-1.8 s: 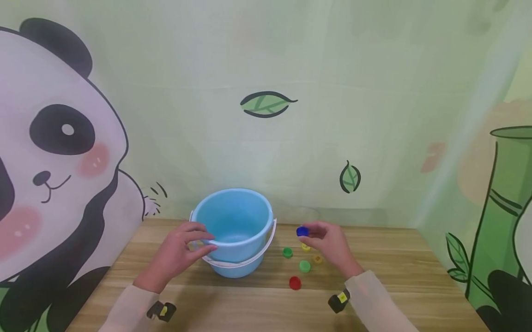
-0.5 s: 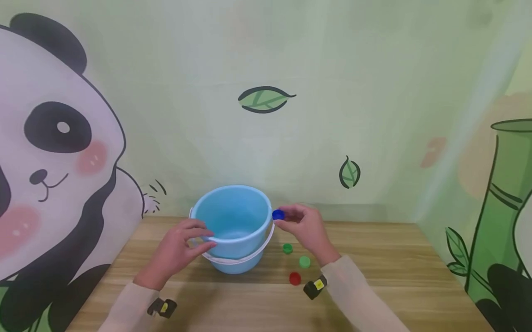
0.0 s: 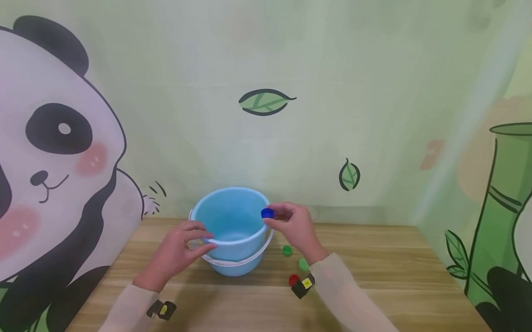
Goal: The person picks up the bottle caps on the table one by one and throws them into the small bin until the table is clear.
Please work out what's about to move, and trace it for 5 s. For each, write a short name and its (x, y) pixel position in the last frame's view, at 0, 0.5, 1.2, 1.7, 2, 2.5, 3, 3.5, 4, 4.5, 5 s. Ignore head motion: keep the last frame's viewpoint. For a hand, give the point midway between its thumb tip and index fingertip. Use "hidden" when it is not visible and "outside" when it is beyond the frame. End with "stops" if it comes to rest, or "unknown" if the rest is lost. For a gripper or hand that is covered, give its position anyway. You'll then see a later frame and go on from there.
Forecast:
blue bottle cap: (268, 213) (260, 211) (248, 208) (246, 208) (246, 208) (244, 213) hidden hidden hidden hidden hidden
right hand: (262, 210) (256, 208) (245, 204) (243, 204) (243, 204) (243, 204) (246, 203) (257, 201) (272, 206) (284, 215) (296, 226)

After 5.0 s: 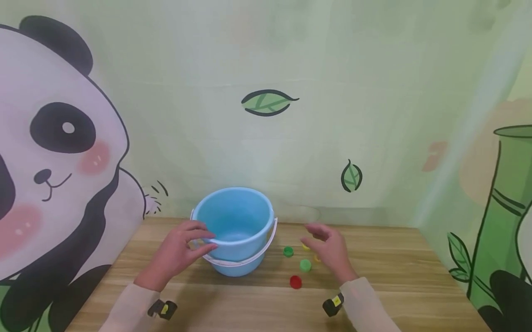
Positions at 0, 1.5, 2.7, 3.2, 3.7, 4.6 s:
right hand: (298, 227) (313, 246) (310, 250) (310, 250) (311, 250) (313, 246)

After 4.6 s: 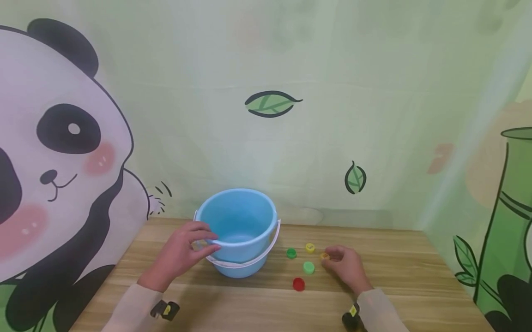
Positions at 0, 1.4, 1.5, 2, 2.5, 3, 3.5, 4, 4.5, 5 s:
orange-yellow bottle cap: (326, 256) (320, 247) (319, 245) (314, 242) (310, 238) (304, 232) (294, 226) (285, 220) (276, 216) (266, 212)
right hand: (317, 248) (311, 239) (310, 238) (306, 236) (301, 233) (296, 228) (288, 223) (279, 217) (270, 213) (261, 209)

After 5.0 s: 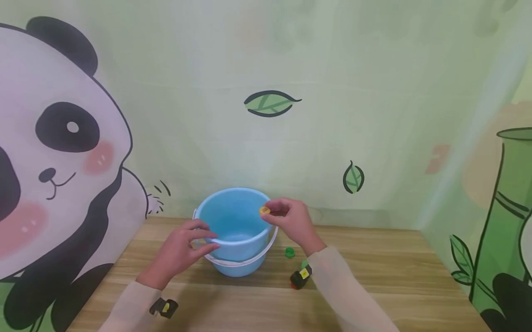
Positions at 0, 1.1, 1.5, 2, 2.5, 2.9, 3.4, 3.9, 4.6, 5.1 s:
orange-yellow bottle cap: (264, 211) (253, 208) (252, 209) (253, 209) hidden hidden hidden hidden hidden hidden
right hand: (260, 208) (250, 206) (250, 205) (249, 205) (251, 204) (260, 204) (275, 210) (288, 226) (298, 247) (301, 255)

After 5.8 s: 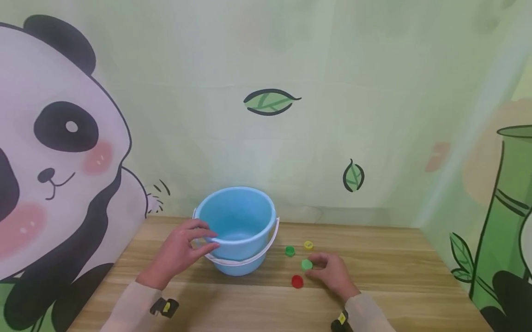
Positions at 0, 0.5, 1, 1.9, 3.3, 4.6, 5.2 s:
light green bottle cap: (307, 265) (307, 265) (306, 264) (307, 265) (311, 251) (292, 225) (280, 215)
right hand: (300, 258) (299, 258) (298, 257) (299, 258) (302, 245) (286, 221) (274, 212)

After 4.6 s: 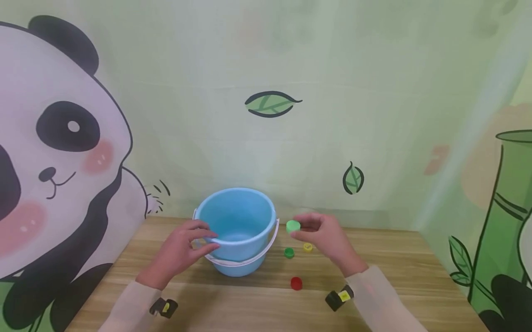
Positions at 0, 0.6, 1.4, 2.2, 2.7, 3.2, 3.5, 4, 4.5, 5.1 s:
light green bottle cap: (293, 226) (281, 216) (265, 213) (253, 209) (250, 208) (232, 236) (232, 236) hidden hidden hidden
right hand: (285, 222) (274, 213) (260, 210) (248, 206) (246, 206) (247, 205) (249, 205) (255, 203) (268, 202) (279, 212)

